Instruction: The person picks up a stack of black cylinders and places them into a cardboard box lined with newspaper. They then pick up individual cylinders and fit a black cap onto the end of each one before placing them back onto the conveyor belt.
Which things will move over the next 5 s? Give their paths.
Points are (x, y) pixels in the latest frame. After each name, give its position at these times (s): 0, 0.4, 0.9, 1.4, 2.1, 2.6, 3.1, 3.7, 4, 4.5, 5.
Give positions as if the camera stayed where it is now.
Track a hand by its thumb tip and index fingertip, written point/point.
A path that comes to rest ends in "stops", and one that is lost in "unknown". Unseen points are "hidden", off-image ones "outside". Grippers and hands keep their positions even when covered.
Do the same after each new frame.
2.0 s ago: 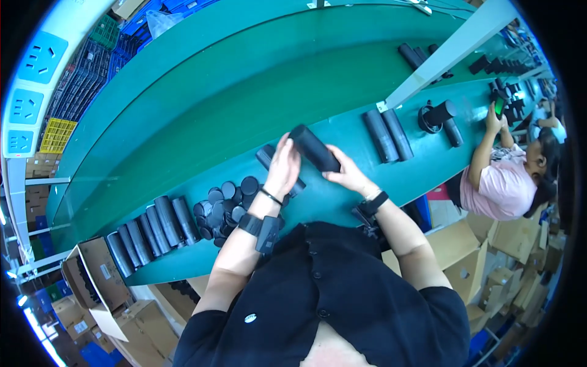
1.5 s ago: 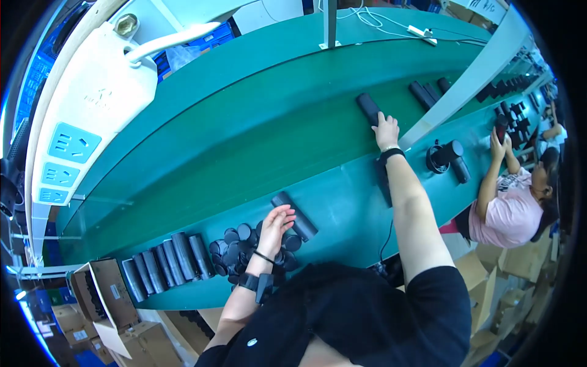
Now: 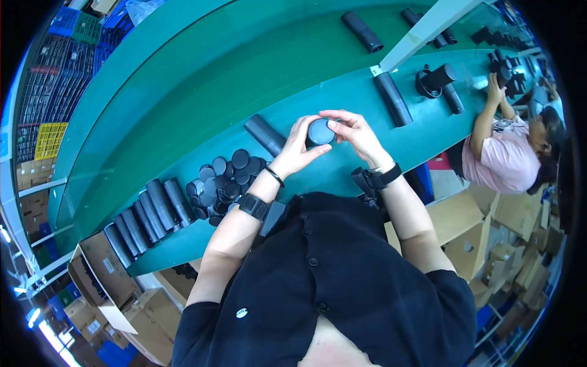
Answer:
black cylinder: (316, 136) (318, 132) (320, 132) (320, 133) (319, 122) (323, 129) (322, 131) (319, 129) (319, 126) (318, 126) (322, 123)
round black cap: (321, 131) (323, 127) (322, 127) (326, 128) (324, 116) (325, 119) (323, 123) (325, 124) (324, 121) (325, 121) (330, 117)
left hand: (330, 149)/(316, 117) (335, 146)/(323, 113) (322, 131)/(321, 111) (330, 145)/(322, 113) (330, 131)/(322, 108) (330, 131)/(321, 105) (334, 141)/(321, 112) (335, 141)/(323, 113) (332, 139)/(320, 108) (329, 138)/(321, 107) (333, 134)/(326, 105)
right hand: (330, 124)/(322, 115) (334, 123)/(327, 112) (330, 130)/(323, 113) (322, 146)/(327, 111) (323, 131)/(326, 102) (339, 121)/(330, 104) (339, 122)/(329, 108) (333, 131)/(326, 111) (326, 138)/(327, 105) stops

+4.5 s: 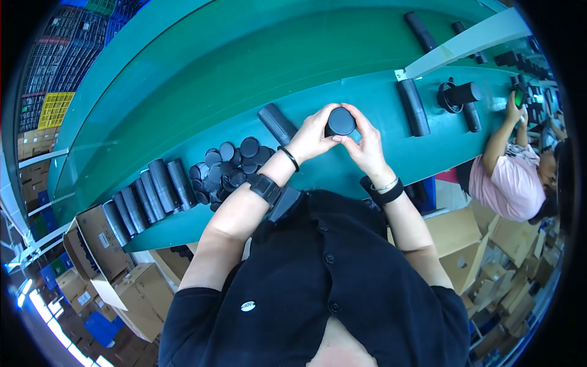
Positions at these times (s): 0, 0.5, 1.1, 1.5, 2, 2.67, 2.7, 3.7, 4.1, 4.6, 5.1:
black cylinder: (336, 126) (341, 123) (346, 121) (352, 114) (356, 128) (357, 130) (356, 127) (312, 111) stops
black cylinder: (414, 107) (414, 107) (414, 107) (414, 107) (414, 107) (414, 107) (414, 107) (381, 130) (360, 146) (362, 138) (362, 138)
round black cap: (342, 121) (348, 118) (353, 115) (360, 109) (372, 128) (383, 126) (387, 123) (390, 120) (366, 144) (365, 136) (368, 133)
left hand: (344, 138)/(340, 105) (349, 135)/(345, 104) (356, 135)/(348, 104) (359, 125)/(353, 100) (364, 144)/(364, 118) (359, 144)/(361, 117) (357, 141)/(358, 113) (371, 157)/(364, 120) (366, 162)/(367, 126) (370, 143)/(365, 119) (364, 152)/(364, 120)
right hand: (338, 136)/(346, 106) (342, 136)/(349, 103) (344, 133)/(356, 102) (352, 123)/(361, 96) (376, 137)/(371, 111) (389, 131)/(379, 113) (392, 129)/(382, 110) (374, 149)/(384, 117) (382, 139)/(373, 127) (373, 135)/(365, 122) (361, 151)/(373, 120)

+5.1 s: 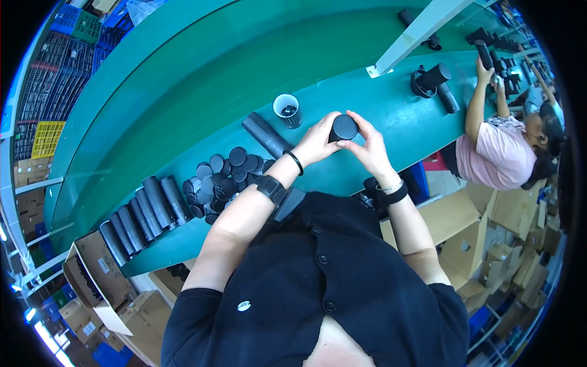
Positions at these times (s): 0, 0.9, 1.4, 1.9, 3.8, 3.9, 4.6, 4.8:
black cylinder: (340, 131) (348, 32) (384, 29) stops
round black cap: (346, 127) (345, 20) hidden hidden hidden hidden hidden hidden
left hand: (345, 145)/(341, 115) (284, 134)/(288, 125) (366, 121)/(360, 100) (374, 158)/(372, 135) (419, 164)/(418, 168) (426, 179)/(426, 181) (429, 199)/(433, 194) (420, 195)/(427, 193)
right hand: (341, 143)/(348, 113) (348, 48)/(361, 32) (361, 26)/(353, 26) (359, 62)/(359, 55) (533, 288)/(522, 298) (531, 296)/(519, 305) (534, 169)/(537, 181) (526, 151)/(532, 161)

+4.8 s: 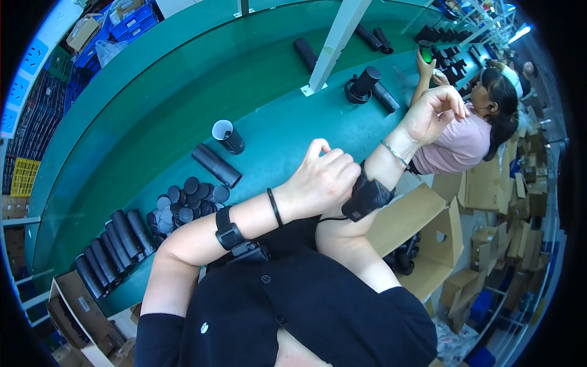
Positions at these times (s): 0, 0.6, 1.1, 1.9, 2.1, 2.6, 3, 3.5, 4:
black cylinder: (216, 165) (216, 165) (216, 165) (216, 165) (216, 165) (217, 166) (168, 225) (150, 248) (169, 248)
round black cap: hidden hidden hidden hidden hidden (224, 193) (223, 191) (231, 184) (195, 147)
left hand: (348, 181)/(352, 176) (342, 167)/(340, 168) (328, 163)/(327, 166) (339, 182)/(344, 171) (278, 192)/(281, 182) (189, 211)/(192, 207) (160, 216)/(155, 209) (145, 239)/(144, 224) (185, 256)/(181, 230)
right hand: (459, 109)/(468, 115) (443, 73)/(456, 76) (447, 79)/(456, 73) (446, 84)/(452, 75) (300, 136)/(293, 138) (231, 180)/(232, 166) (219, 198)/(216, 183) (226, 196)/(227, 178) (192, 144)/(193, 145)

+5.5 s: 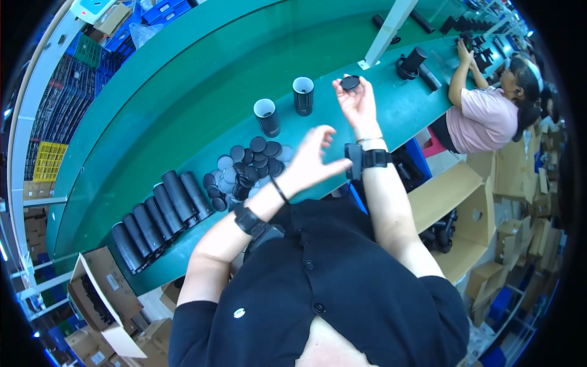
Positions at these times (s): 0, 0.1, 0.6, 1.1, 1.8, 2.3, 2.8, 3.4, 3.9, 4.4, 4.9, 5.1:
black cylinder: (267, 117) (267, 117) (267, 117) (267, 117) (299, 139) (319, 135) (323, 138) (321, 138) (320, 138) (322, 139) stops
round black cap: (349, 83) (345, 82) (337, 91) (350, 109) (337, 122) (337, 132) (331, 133) (333, 134) (333, 135) (316, 145) stops
left hand: (342, 162)/(330, 129) (360, 169)/(346, 140) (364, 182)/(343, 166) (279, 131)/(251, 119) (305, 139)/(296, 118) (332, 150)/(322, 124) (337, 151)/(328, 126) (343, 146)/(331, 124) (343, 146)/(332, 128) (328, 151)/(323, 129) (324, 148)/(316, 123) (324, 151)/(315, 127)
right hand: (362, 79)/(348, 77) (357, 77)/(345, 76) (331, 91)/(342, 80) (363, 99)/(345, 92) (352, 116)/(330, 105) (339, 141)/(331, 120) (340, 143)/(326, 119) (344, 142)/(329, 124) (345, 144)/(328, 128) (328, 149)/(317, 135) (319, 138)/(310, 133) (317, 138)/(308, 135)

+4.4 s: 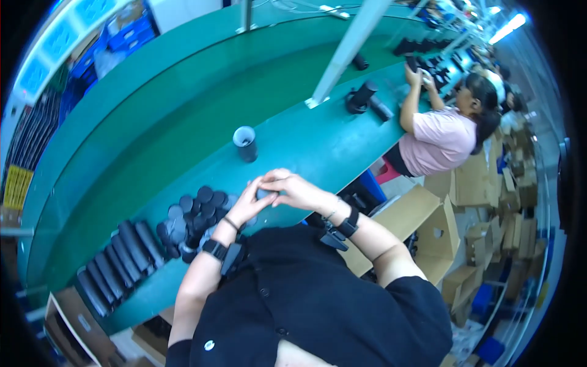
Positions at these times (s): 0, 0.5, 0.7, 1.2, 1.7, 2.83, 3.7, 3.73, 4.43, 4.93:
black cylinder: (246, 144) (246, 144) (246, 144) (246, 144) (246, 144) (207, 189) (250, 180) (251, 179) (268, 190) (260, 175)
black cylinder: (264, 195) (268, 189) (269, 192) (274, 187) (295, 94) (310, 70) stops
round black cap: (263, 193) (261, 191) (261, 192) (244, 184) (285, 85) hidden hidden hidden hidden hidden
round black cap: hidden hidden hidden hidden hidden hidden (286, 156) (288, 156) (277, 168) (285, 151)
left hand: (276, 198)/(271, 176) (271, 196)/(263, 170) (271, 199)/(263, 173) (251, 178)/(252, 161) (257, 155)/(229, 135) (217, 187)/(194, 170) (265, 187)/(250, 165) (266, 187)/(252, 165) (275, 195)/(274, 166) (275, 181)/(261, 155)
right hand: (274, 199)/(262, 186) (265, 187)/(256, 182) (263, 187)/(255, 183) (276, 203)/(269, 172) (298, 120)/(306, 107) (245, 204)/(233, 189) (300, 146)/(277, 142) (302, 146)/(278, 142) (288, 159)/(265, 160) (294, 154)/(277, 138)

